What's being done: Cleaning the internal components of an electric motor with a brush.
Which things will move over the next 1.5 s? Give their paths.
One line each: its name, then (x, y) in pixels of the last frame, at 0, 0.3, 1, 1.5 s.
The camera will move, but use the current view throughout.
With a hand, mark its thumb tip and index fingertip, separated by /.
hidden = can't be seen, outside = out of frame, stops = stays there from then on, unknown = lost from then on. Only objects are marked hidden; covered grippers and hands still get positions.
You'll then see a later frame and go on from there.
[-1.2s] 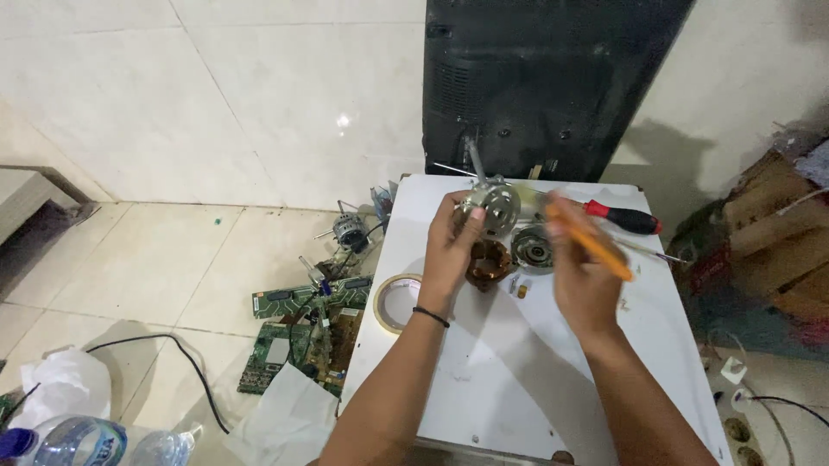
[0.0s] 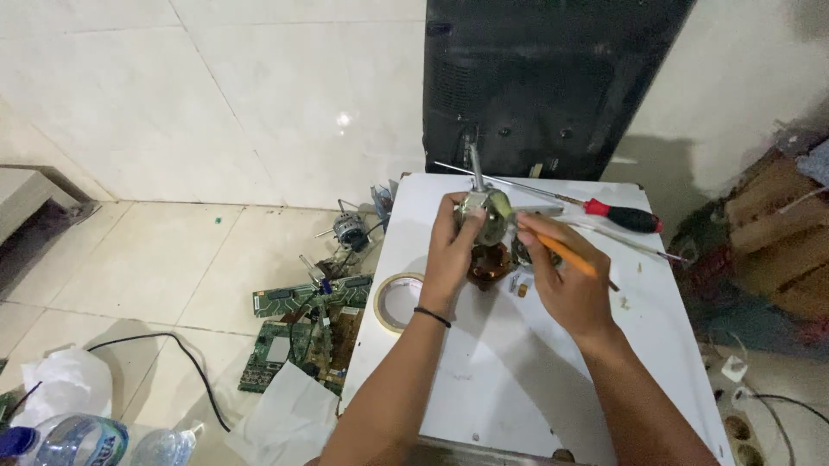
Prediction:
orange-handled brush: (544, 238) (542, 238) (536, 257) (549, 237)
left hand: (479, 206)/(480, 199) (475, 209)/(477, 199) (463, 204)/(469, 196) (480, 209)/(479, 192)
right hand: (521, 231)/(517, 218) (522, 229)/(518, 213) (510, 248)/(503, 248) (522, 229)/(520, 220)

